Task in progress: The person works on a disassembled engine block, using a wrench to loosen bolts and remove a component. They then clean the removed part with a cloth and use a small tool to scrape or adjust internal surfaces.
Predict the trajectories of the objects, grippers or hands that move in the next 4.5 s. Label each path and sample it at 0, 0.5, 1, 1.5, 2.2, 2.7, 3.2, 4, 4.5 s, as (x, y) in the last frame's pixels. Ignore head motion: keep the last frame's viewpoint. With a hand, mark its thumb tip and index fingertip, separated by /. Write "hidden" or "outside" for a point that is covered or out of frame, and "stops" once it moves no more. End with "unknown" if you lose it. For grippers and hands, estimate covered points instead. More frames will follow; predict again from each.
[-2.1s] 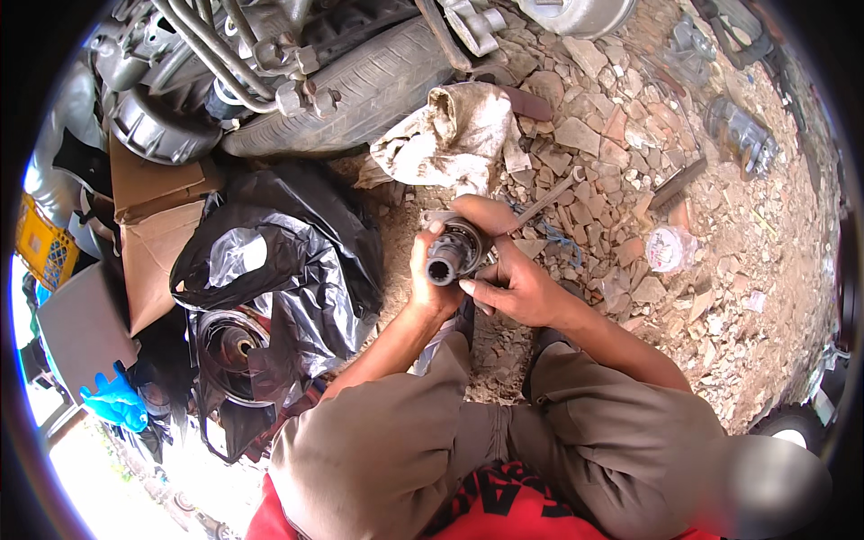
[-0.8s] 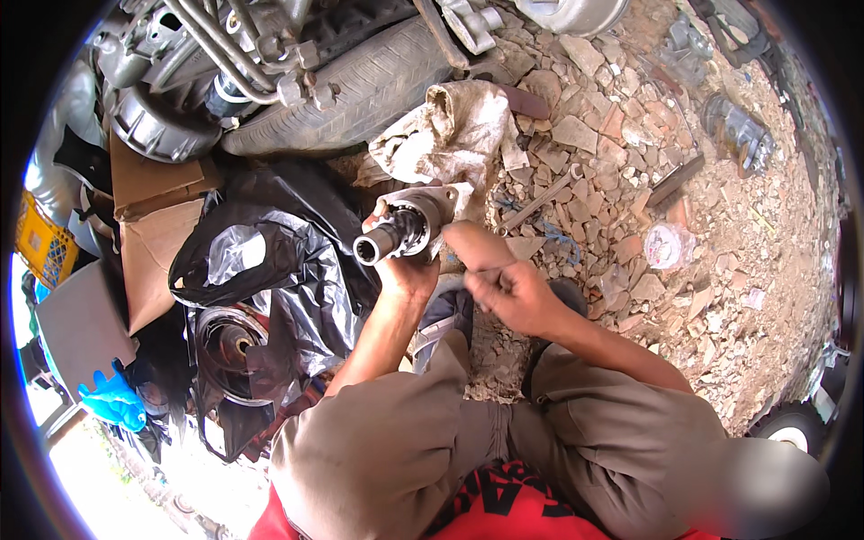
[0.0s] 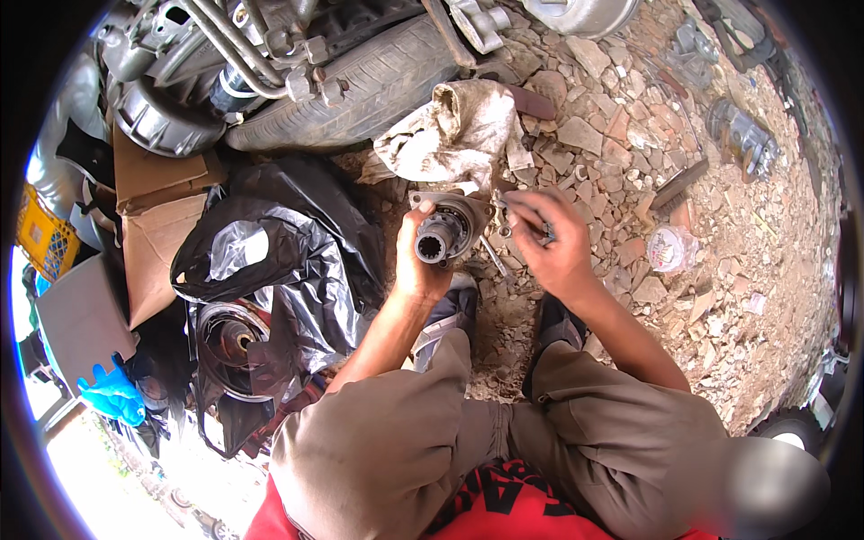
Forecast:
metal flanged housing with splined shaft: (444, 229) (454, 234) (459, 238) (464, 242) (464, 251) (466, 254) (468, 257) (456, 246) (444, 236)
reddish-brown sandpaper piece: (528, 220) (511, 218) (510, 231) (508, 230) (508, 237) (509, 238) (511, 233) (501, 229) (496, 231)
left hand: (420, 202)/(454, 197) (429, 208)/(462, 205) (435, 209)/(466, 207) (446, 213)/(470, 213) (455, 222)/(476, 225) (455, 225)/(475, 227) (460, 226)/(475, 227) (427, 219)/(456, 215) (411, 215)/(447, 201)
right hand: (513, 224)/(511, 202) (501, 225)/(504, 211) (498, 236)/(511, 221) (502, 240)/(506, 216) (505, 246)/(505, 222) (504, 248)/(508, 226) (499, 236)/(510, 225) (491, 236)/(502, 224) (485, 231)/(500, 225)

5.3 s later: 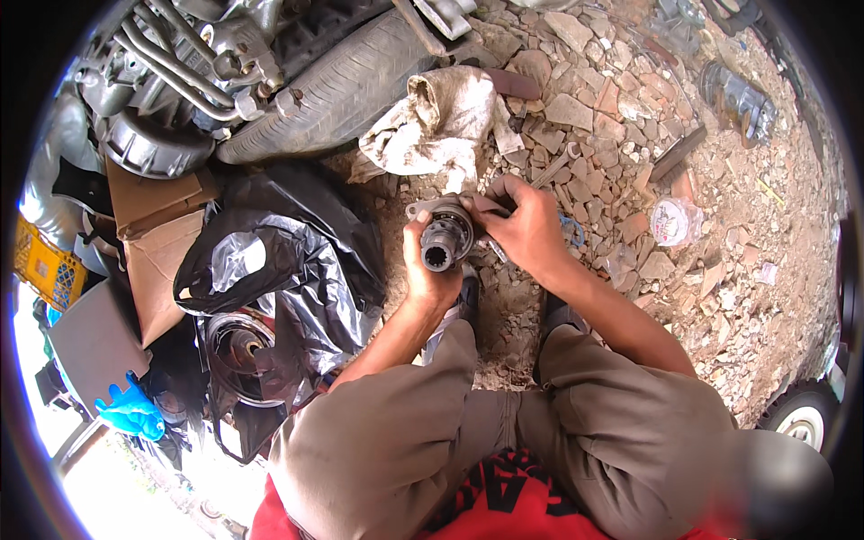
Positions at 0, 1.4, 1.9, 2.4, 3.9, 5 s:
metal flanged housing with splined shaft: (444, 234) (436, 223) (447, 231) (446, 229) (471, 251) (480, 285)
reddish-brown sandpaper piece: (490, 204) (503, 214) (492, 216) (495, 220) (506, 214) (499, 242)
left hand: (413, 214)/(447, 200) (405, 203)/(430, 195) (413, 210)/(447, 203) (412, 209)/(449, 203) (454, 222)/(475, 218) (483, 265)/(484, 251)
right hand: (474, 212)/(492, 207) (485, 216)/(498, 207) (478, 226)/(499, 220) (478, 220)/(498, 222) (493, 221)/(500, 202) (494, 243)/(497, 229)

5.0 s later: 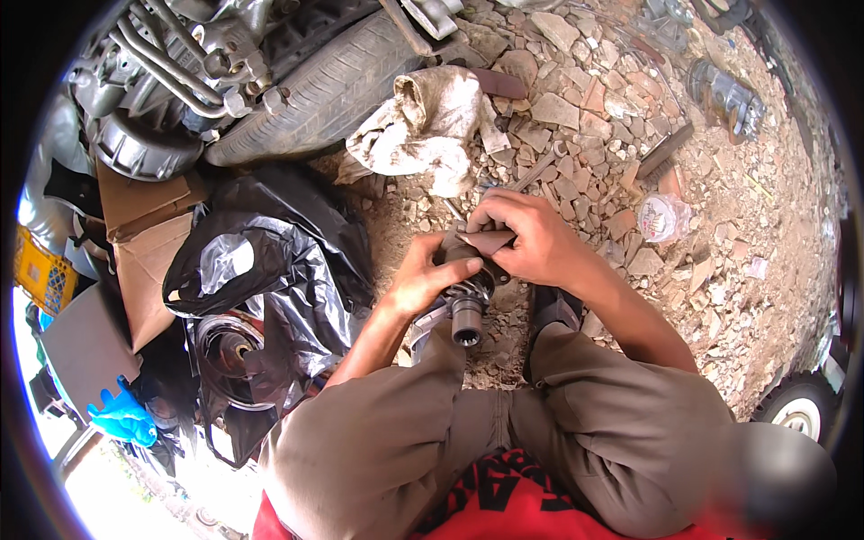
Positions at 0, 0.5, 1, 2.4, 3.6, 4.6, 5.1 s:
metal flanged housing with splined shaft: (468, 283) (459, 280) (475, 287) (453, 264) (479, 283) (465, 273) (484, 287)
reddish-brown sandpaper piece: (486, 240) (497, 244) (485, 245) (500, 246) (491, 226) (500, 236) (483, 218)
left hand: (471, 263)/(472, 249) (469, 257)/(475, 250) (485, 267)/(485, 262) (456, 237)/(469, 236) (484, 255)/(488, 251) (478, 249)/(483, 249) (495, 265)/(495, 260)
right hand: (481, 241)/(484, 227) (485, 240)/(494, 229) (480, 242)/(484, 231) (488, 244)/(493, 227) (484, 229)/(490, 219) (477, 232)/(492, 228) (474, 219)/(485, 214)

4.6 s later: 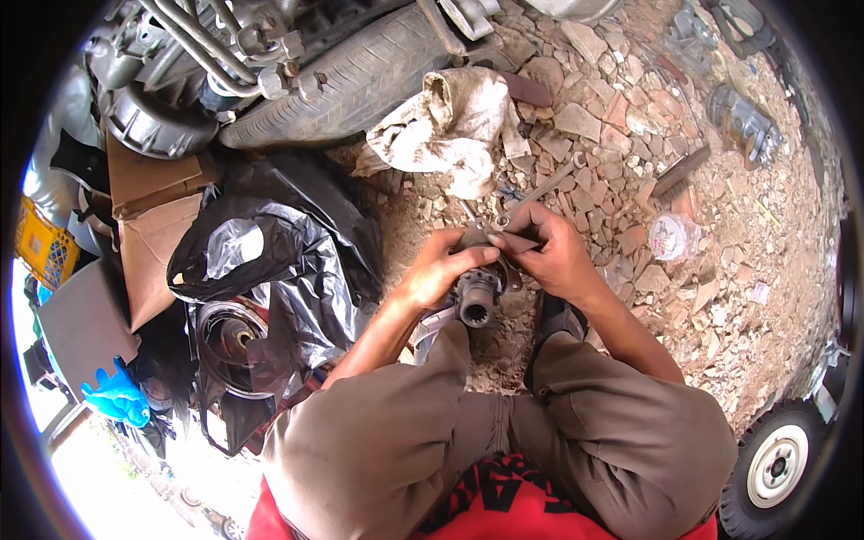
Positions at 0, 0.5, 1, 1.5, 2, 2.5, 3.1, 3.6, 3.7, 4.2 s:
metal flanged housing with splined shaft: (479, 277) (497, 293) (485, 293) (469, 270) (467, 278) (476, 282) (464, 276) (483, 279) (479, 275) (472, 282)
reddish-brown sandpaper piece: (517, 243) (502, 223) (558, 187) (533, 246) (518, 263) (513, 252) (513, 265) (512, 243) (513, 245) (513, 252)
left hand: (495, 255)/(499, 254) (510, 272)/(509, 266) (502, 273)/(508, 270) (462, 238)/(474, 236) (486, 252)/(486, 248) (488, 257)/(486, 250) (481, 245)/(487, 253) (492, 240)/(499, 255) (488, 238)/(498, 254) (488, 249)/(495, 256)
right hand: (495, 237)/(510, 234) (492, 223)/(504, 219) (549, 184)/(551, 179) (521, 245)/(527, 237) (509, 263)/(515, 245) (507, 253)/(510, 239) (505, 261)/(513, 248) (504, 249)/(509, 237) (505, 250)/(509, 237) (499, 250)/(507, 229)

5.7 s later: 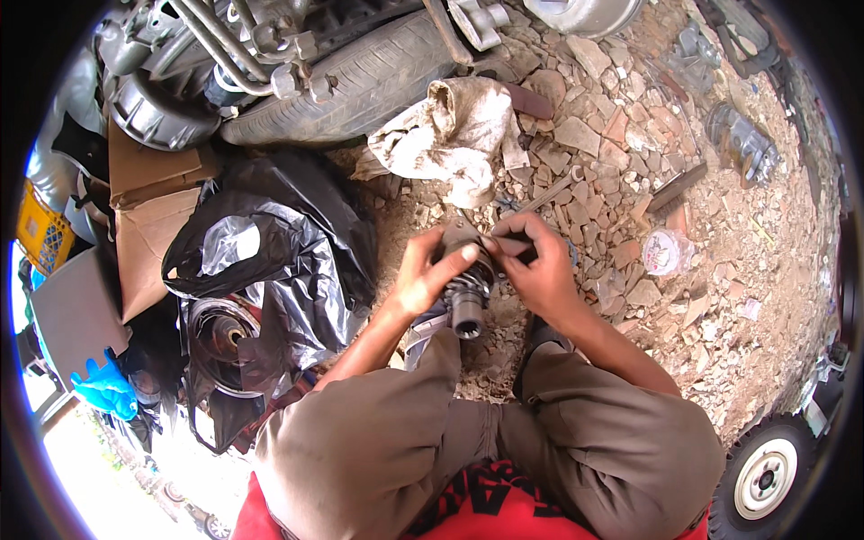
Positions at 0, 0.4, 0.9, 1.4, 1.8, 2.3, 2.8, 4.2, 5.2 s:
metal flanged housing with splined shaft: (467, 278) (441, 260) (451, 250) (445, 231) (460, 246) (465, 255) (455, 249) (469, 260) (449, 240)
reddish-brown sandpaper piece: (510, 246) (546, 243) (527, 244) (528, 234) (511, 251) (504, 269) (513, 264) (526, 277) (556, 213)
left hand: (472, 248)/(469, 240) (431, 215)/(453, 233) (438, 210)/(460, 220) (422, 200)/(453, 205) (439, 208)/(461, 221) (454, 217)/(465, 228) (448, 208)/(461, 220) (462, 218)/(470, 234) (437, 204)/(458, 217)
right hand: (489, 248)/(499, 233) (532, 243)/(541, 237) (517, 237)/(523, 230) (518, 227)/(525, 226) (496, 233)/(512, 240) (495, 249)/(499, 250) (497, 249)/(498, 254) (514, 268)/(522, 260) (580, 196)/(536, 201)

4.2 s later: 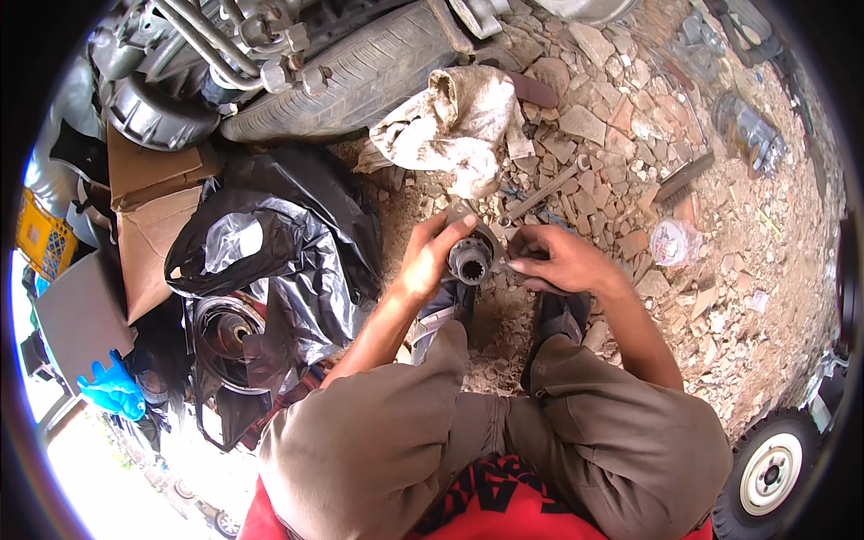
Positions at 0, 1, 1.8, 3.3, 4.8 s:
metal flanged housing with splined shaft: (473, 254) (452, 234) (450, 225) (452, 232) (498, 244)
reddish-brown sandpaper piece: (532, 270) (561, 205) hidden hidden hidden
left hand: (465, 212)/(474, 228) (439, 198)/(461, 210) (429, 197)/(455, 204) (432, 203)/(463, 208) (485, 213)/(484, 234)
right hand: (519, 261)/(527, 253) (585, 187)/(540, 192) (473, 280)/(483, 224) (555, 223)/(549, 206) (515, 296)/(520, 245)

